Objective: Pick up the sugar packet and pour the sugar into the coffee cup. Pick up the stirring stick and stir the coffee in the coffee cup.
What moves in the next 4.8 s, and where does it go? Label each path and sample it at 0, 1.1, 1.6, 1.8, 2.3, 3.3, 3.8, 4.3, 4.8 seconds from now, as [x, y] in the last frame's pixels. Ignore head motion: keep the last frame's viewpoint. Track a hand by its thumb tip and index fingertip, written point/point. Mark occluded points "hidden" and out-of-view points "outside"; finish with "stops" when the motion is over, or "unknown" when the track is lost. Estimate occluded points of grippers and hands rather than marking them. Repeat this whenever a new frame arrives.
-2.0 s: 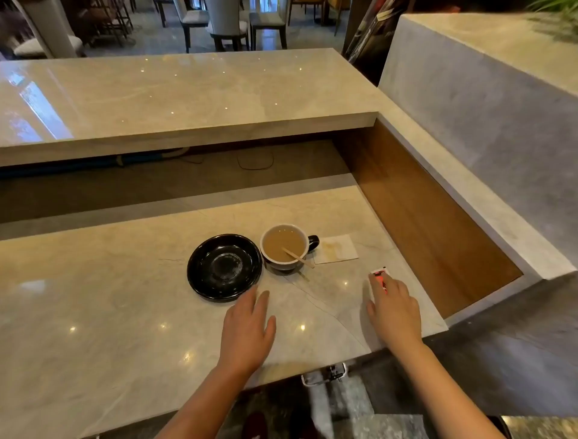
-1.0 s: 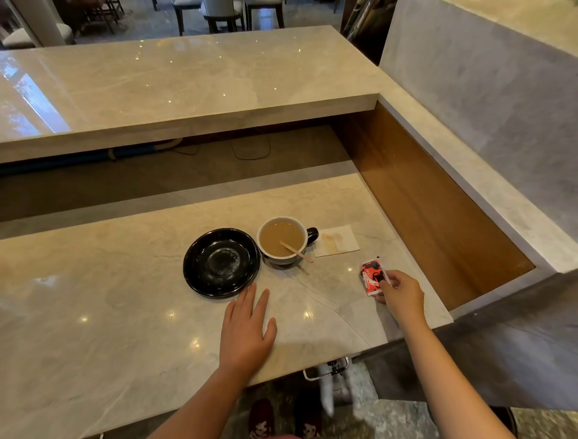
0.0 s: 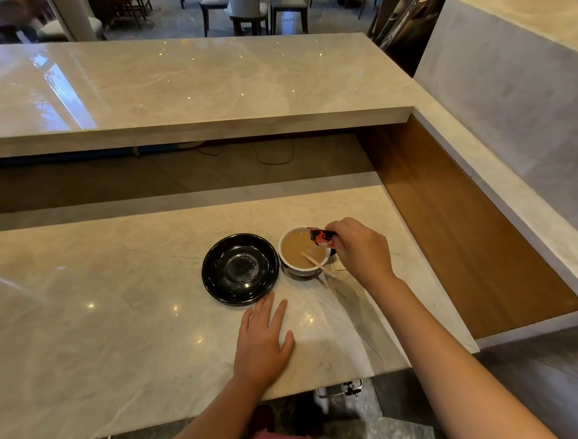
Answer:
red sugar packet: [322, 237] [406, 288] [414, 292] stops
wooden stirring stick: [318, 264] [318, 264] [318, 264] [318, 264] [318, 264] [327, 242] [314, 246] [325, 240] [316, 253]
right hand: [334, 234]/[328, 227] [422, 290]/[417, 285] [414, 302]/[416, 290] [401, 311]/[405, 295] [339, 298]/[348, 269] [338, 237]/[331, 240] [327, 242]/[319, 241] [337, 236]/[327, 238] [329, 245]/[320, 247]

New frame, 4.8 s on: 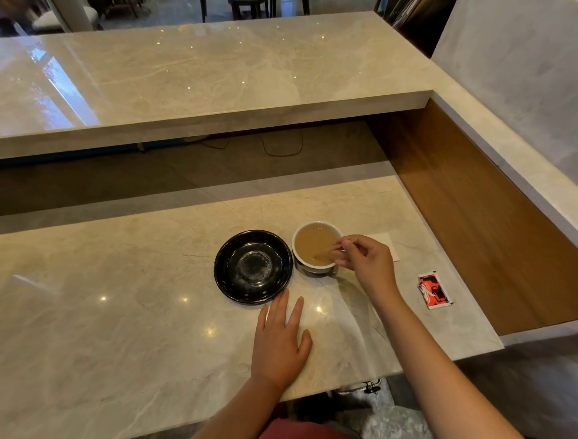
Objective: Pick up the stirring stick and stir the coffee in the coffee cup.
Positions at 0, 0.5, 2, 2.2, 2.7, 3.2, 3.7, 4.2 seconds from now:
wooden stirring stick: [331, 251] [342, 239] [334, 253] [325, 246] [346, 241] [355, 256] [388, 247] [375, 259]
right hand: [345, 242]/[336, 244] [354, 238]/[343, 239] [342, 245]/[333, 249] [333, 239]/[324, 241] [357, 238]/[347, 240] [369, 250]/[358, 251] [426, 246]/[414, 241] [391, 287]/[381, 269]

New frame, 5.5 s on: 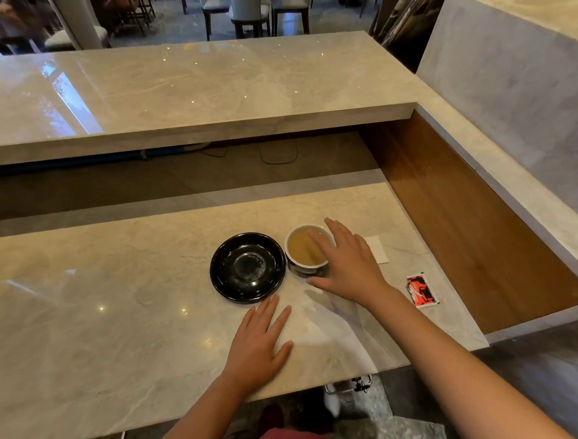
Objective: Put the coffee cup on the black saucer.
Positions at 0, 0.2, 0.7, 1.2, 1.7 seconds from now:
black coffee cup with white rim: [309, 249] [309, 249] [310, 249] [283, 248] [247, 254]
left hand: [291, 338]/[288, 303] [291, 340]/[287, 304] [281, 345]/[280, 309] stops
right hand: [305, 277]/[308, 228] [300, 274]/[295, 221] [301, 277]/[295, 227] [272, 275]/[264, 224] [243, 279]/[229, 233]

